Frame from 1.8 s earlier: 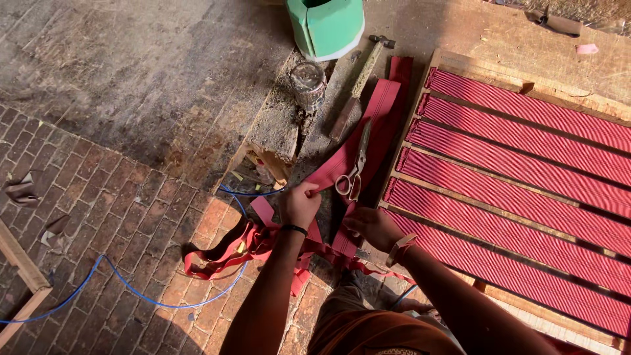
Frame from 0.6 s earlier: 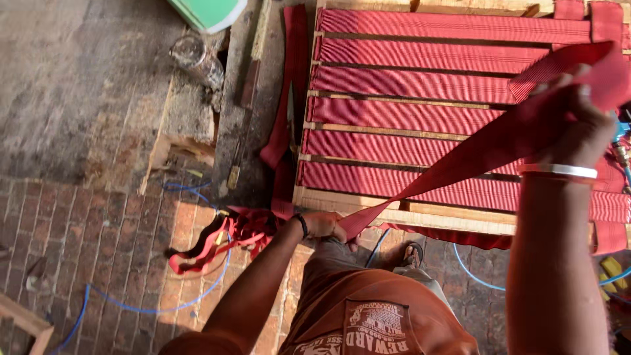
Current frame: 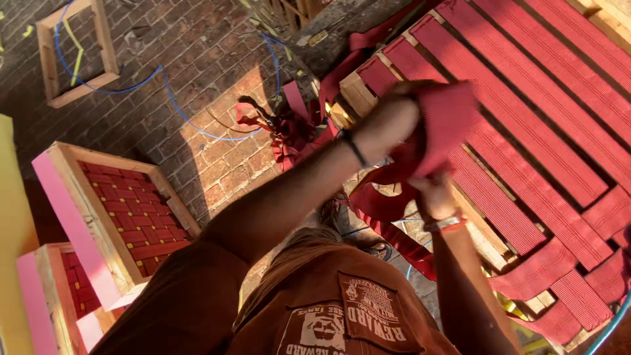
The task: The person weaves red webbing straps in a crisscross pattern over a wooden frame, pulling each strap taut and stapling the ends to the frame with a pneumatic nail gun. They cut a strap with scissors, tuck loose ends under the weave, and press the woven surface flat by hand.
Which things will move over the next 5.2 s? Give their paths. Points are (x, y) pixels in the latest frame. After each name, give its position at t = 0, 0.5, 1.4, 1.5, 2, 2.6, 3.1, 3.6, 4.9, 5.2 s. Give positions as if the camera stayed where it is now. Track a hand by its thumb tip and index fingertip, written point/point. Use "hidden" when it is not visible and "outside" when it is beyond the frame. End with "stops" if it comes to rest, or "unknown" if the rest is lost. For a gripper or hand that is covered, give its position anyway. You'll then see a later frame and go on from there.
red webbing strap: (429, 138) (483, 224) (453, 257) (453, 254) (457, 277) (445, 291) (432, 301) (428, 284) (463, 252) (504, 232)
left hand: (430, 98)/(450, 98) (408, 252)/(421, 214) (483, 232)/(493, 204) (476, 232)/(491, 192) (480, 238)/(491, 226) (487, 264)/(472, 254) (483, 260)/(464, 250) (464, 251)/(450, 246) (506, 203)/(503, 205) (531, 188)/(530, 187)
right hand: (431, 154)/(419, 137) (530, 224)/(507, 204) (441, 268)/(434, 249) (456, 264)/(448, 248) (478, 290)/(487, 281) (459, 311)/(465, 308) (449, 317)/(456, 309) (454, 279)/(454, 274) (478, 207)/(498, 220) (519, 225)/(526, 222)

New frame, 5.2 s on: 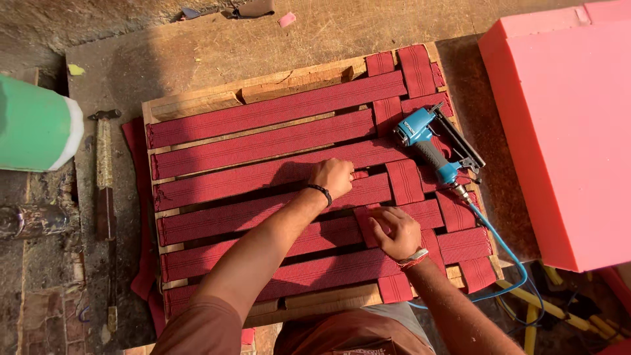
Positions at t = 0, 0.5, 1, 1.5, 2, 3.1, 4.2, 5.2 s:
red webbing strap: (372, 227) (379, 222) (379, 223) (363, 191) (363, 152) (362, 151) (366, 162) (367, 156)
blue pneumatic nail gun: (434, 146) (434, 146) (434, 146) (434, 146) (434, 146) (434, 146) (429, 119) (366, 54)
left hand: (348, 178)/(347, 177) (343, 111)/(344, 111) (335, 133)/(334, 137) (328, 112)/(332, 111) (339, 50)/(337, 47) (343, 68)/(339, 64) (348, 71)/(344, 69) (351, 77)/(319, 53)
right hand: (370, 220)/(371, 211) (333, 174)/(346, 145) (328, 169)/(343, 146) (356, 152)/(356, 155) (360, 69)/(362, 59) (351, 57)/(350, 53) (419, 140)/(432, 129) (360, 71)/(361, 74)

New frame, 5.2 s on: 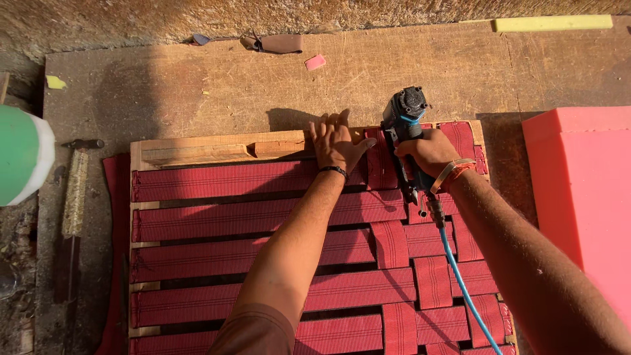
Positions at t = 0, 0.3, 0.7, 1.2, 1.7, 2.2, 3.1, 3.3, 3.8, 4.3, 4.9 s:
red webbing strap: (116, 286) (116, 286) (116, 286) (116, 286) (116, 286) (116, 286) outside outside outside outside outside
blue pneumatic nail gun: (409, 138) (399, 138) (393, 138) (432, 155) (445, 178) (444, 188) stops
left hand: (380, 143)/(347, 108) (373, 149)/(341, 114) (370, 150)/(341, 112) (371, 150)/(339, 112) (355, 203)/(338, 169) (269, 290)/(253, 265) outside outside outside outside outside
right hand: (398, 151)/(397, 152) (389, 151)/(391, 155) (385, 149)/(386, 155) (424, 181)/(441, 153) (422, 198)/(433, 169) (333, 267)/(333, 250) outside outside (223, 241)/(255, 191) outside outside

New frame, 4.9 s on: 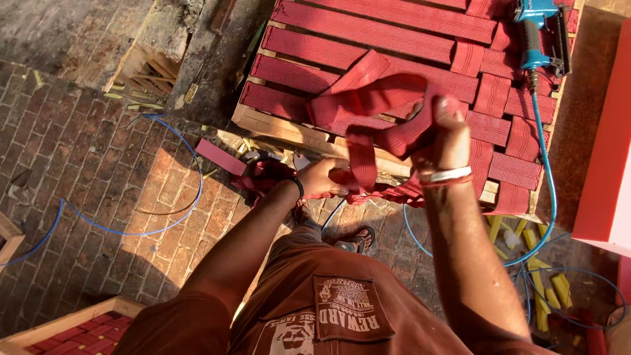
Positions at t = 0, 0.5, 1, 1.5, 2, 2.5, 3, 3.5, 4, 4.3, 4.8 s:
red webbing strap: (394, 113) (428, 89) (351, 96) (393, 130) (402, 158) (410, 159) (399, 187) (392, 175) (398, 187) (398, 193) (385, 190)
left hand: (349, 193)/(353, 168) (298, 167)/(291, 168) (317, 156)/(323, 153) (303, 182)/(306, 154) (313, 194)/(318, 178) (351, 203)/(343, 194) (379, 207)/(369, 198) (382, 151)/(373, 156) (411, 123)/(406, 126) (414, 128)/(402, 135) (395, 140)/(397, 143)
right hand: (436, 99)/(433, 97) outside (355, 126)/(340, 158) (413, 85)/(414, 66) (483, 111)/(490, 89) (442, 140)/(452, 128) (418, 163)/(420, 164) (401, 168)/(406, 158) (411, 163)/(418, 160) (413, 175)/(412, 168) (402, 153)/(418, 152)

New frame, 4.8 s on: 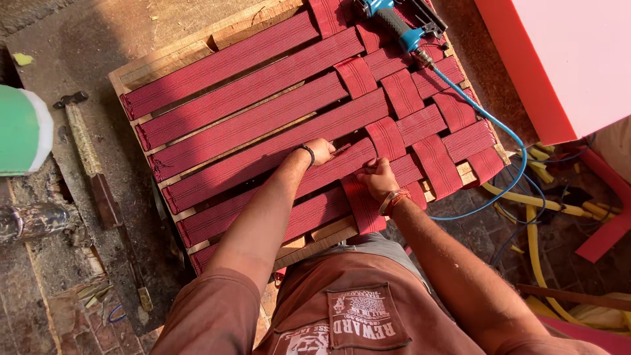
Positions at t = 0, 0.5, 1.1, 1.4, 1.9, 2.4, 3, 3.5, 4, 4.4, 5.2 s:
red webbing strap: (363, 200) (349, 165) (358, 183) (352, 178) (339, 130) (338, 130) (320, 99) (324, 97) (330, 109) (334, 108) (339, 101)
blue pneumatic nail gun: (402, 20) (402, 20) (402, 20) (402, 20) (402, 20) (402, 20) (402, 20) (402, 20) outside (399, 10) outside
left hand: (337, 157)/(340, 157) (314, 97)/(312, 99) (313, 99)/(308, 102) (300, 93)/(298, 99) (288, 31)/(280, 29) (276, 51)/(269, 53) outside (275, 4)/outside (276, 7)/(275, 8) (281, 2)/(280, 4) outside
right hand: (354, 169)/(365, 157) (321, 160)/(322, 123) (307, 139)/(322, 116) (320, 135)/(316, 121) (282, 86)/(289, 48) (276, 84)/(292, 58) (305, 44)/(304, 40) (288, 4)/outside (357, 14)/(367, 0) (399, 41)/outside outside

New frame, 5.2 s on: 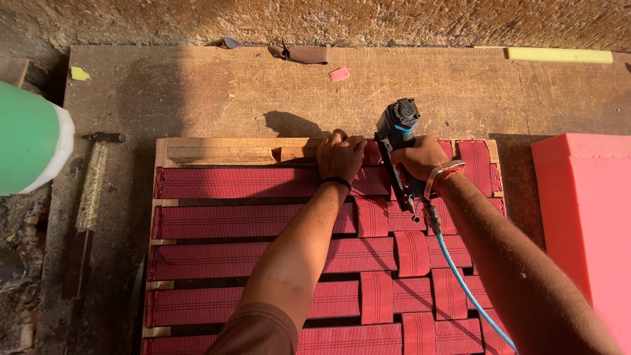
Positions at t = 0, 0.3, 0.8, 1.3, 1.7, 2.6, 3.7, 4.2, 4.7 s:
blue pneumatic nail gun: (400, 148) (394, 148) (376, 153) (421, 211) (406, 218) (457, 321) (452, 316) (451, 307) (447, 300)
left hand: (364, 141)/(360, 139) (356, 145)/(352, 133) (342, 152)/(342, 141) (337, 194)/(336, 173) (341, 199)/(332, 174) outside/(325, 316) (338, 303)/(320, 254) (333, 319)/(319, 264) (337, 326)/(321, 260)
right hand: (394, 160)/(396, 165) (388, 159)/(390, 165) (369, 162)/(373, 168) (406, 225)/(415, 232) (395, 231)/(400, 231) (435, 329)/(454, 327) (433, 323)/(443, 327) (427, 314)/(437, 314) (428, 313)/(439, 308)

